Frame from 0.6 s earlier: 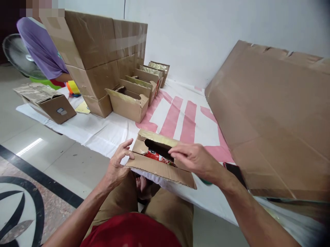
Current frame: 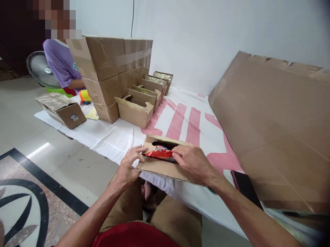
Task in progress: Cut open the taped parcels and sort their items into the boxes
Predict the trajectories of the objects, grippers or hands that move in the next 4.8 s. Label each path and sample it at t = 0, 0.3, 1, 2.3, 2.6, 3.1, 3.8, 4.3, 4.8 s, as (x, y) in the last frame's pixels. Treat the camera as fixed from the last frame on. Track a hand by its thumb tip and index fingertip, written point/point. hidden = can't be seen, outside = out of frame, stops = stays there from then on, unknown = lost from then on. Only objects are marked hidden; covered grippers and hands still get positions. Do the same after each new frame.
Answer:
brown cardboard box with shiny tape: (164, 161) (186, 169) (194, 170) (194, 170) (194, 170) (194, 170) (172, 155) (122, 129) (122, 122)
red snack bag: (160, 153) (210, 119) (144, 131) (132, 119) (132, 119) (131, 120) (131, 120) hidden hidden
left hand: (143, 161)/(143, 163) (147, 165)/(155, 160) (126, 133)/(128, 120) (124, 122)/(121, 114) (131, 126)/(131, 118) (160, 183)/(157, 153) (141, 159)/(140, 147) (109, 136)/(105, 132) (111, 134)/(104, 129)
right hand: (175, 151)/(172, 157) (224, 125)/(216, 123) (178, 131)/(176, 109) (138, 119)/(141, 120) (153, 119)/(153, 119) (245, 194)/(248, 172) (213, 176)/(196, 159) (134, 146)/(139, 135) (139, 145)/(143, 138)

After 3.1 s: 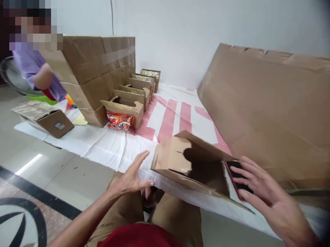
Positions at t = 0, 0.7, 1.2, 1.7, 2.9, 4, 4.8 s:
brown cardboard box with shiny tape: (195, 167) (164, 153) (111, 132) (111, 127) stops
cardboard box with torn corrugated top: (45, 119) (45, 119) (45, 119) (45, 119) (51, 115) (114, 185) (96, 180)
small white label: hidden hidden (136, 152) (136, 152) (136, 152) (136, 152) (142, 153)
left hand: (154, 183)/(149, 153) (133, 161)/(132, 149) (99, 141)/(95, 138) (101, 138)/(94, 134) (28, 107)/(27, 109) (87, 194)/(80, 172) (78, 186)/(69, 168)
right hand: (233, 182)/(235, 160) (203, 169)/(188, 154) (126, 148)/(131, 136) (131, 146)/(135, 139) (61, 122)/(70, 111) (142, 191)/(144, 166) (143, 154)/(141, 156)

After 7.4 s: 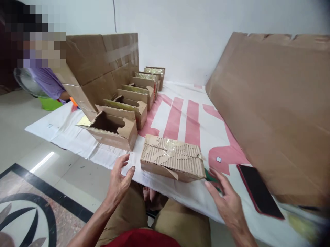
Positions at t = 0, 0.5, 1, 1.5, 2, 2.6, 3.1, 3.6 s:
brown cardboard box with shiny tape: (112, 130) (116, 125) (119, 120) (121, 116) stops
green utility knife: (210, 178) (210, 178) (210, 178) (210, 178) (210, 178) (206, 166) (182, 159) (167, 157)
cardboard box with torn corrugated top: (172, 158) (175, 158) (175, 160) (173, 160) (163, 163) (164, 163) (163, 163) (161, 163)
right hand: (203, 180)/(207, 167) (180, 175)/(179, 171) (180, 176)/(179, 174) (180, 176)/(181, 174) (182, 186)/(186, 170) (208, 172)/(206, 169) (185, 161)/(178, 157) (171, 160)/(172, 159)

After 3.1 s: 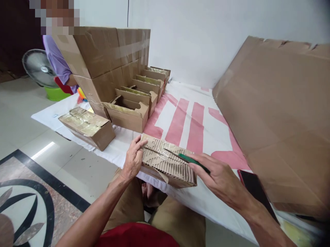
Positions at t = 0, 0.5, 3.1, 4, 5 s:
green utility knife: (189, 160) (171, 156) (224, 169) hidden hidden
left hand: (141, 149)/(147, 142) (141, 150)/(147, 141) (140, 151)/(147, 142) (140, 158)/(139, 154) (140, 159)/(144, 149)
right hand: (191, 162)/(183, 157) (176, 160)/(177, 159) (228, 169)/(223, 170) (192, 160)/(184, 154) (169, 149)/(158, 147)

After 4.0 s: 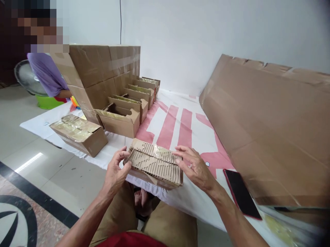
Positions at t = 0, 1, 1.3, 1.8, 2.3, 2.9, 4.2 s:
cardboard box with torn corrugated top: (155, 165) (154, 164) (154, 164) (152, 166) (151, 171) stops
left hand: (130, 160)/(129, 157) (130, 161)/(134, 152) (130, 158)/(135, 152) (126, 158)/(129, 151) (122, 173)/(130, 168) (137, 162)/(144, 160) (147, 147)/(154, 144)
right hand: (177, 159)/(170, 154) (157, 150)/(148, 150) (157, 150)/(148, 148) (172, 161)/(168, 155) (165, 200)/(164, 195) (155, 156)/(153, 153) (156, 144)/(157, 149)

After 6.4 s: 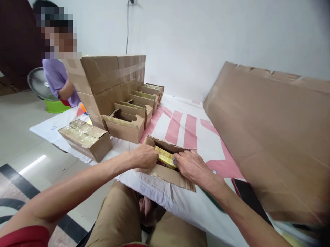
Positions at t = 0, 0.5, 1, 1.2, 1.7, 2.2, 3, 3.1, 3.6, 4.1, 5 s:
cardboard box with torn corrugated top: (168, 165) (164, 160) (176, 172) (177, 170) (178, 171) (175, 170) (172, 166) stops
yellow snack box: (165, 158) (165, 158) (165, 158) (161, 158) (160, 156) (163, 154) (171, 83) (173, 77) (107, 133) (113, 133) (131, 122)
sealed parcel with yellowish tape: (86, 140) (86, 140) (86, 140) (86, 140) (76, 131) stops
left hand: (154, 159)/(151, 163) (142, 154)/(139, 150) (146, 156)/(147, 152) (134, 149)/(135, 144) (104, 142)/(104, 137) (158, 161)/(161, 157) (146, 88)/(144, 79) (146, 84)/(143, 74) (104, 139)/(101, 133) (117, 138)/(109, 131) (132, 127)/(120, 118)
right hand: (177, 159)/(177, 162) (169, 159)/(171, 158) (185, 160)/(187, 162) (182, 163)/(184, 165) (175, 169)/(178, 165) (182, 162)/(180, 158) (205, 74)/(206, 69) (207, 66)/(207, 62) (126, 134)/(125, 127) (124, 140)/(126, 135) (156, 117)/(153, 117)

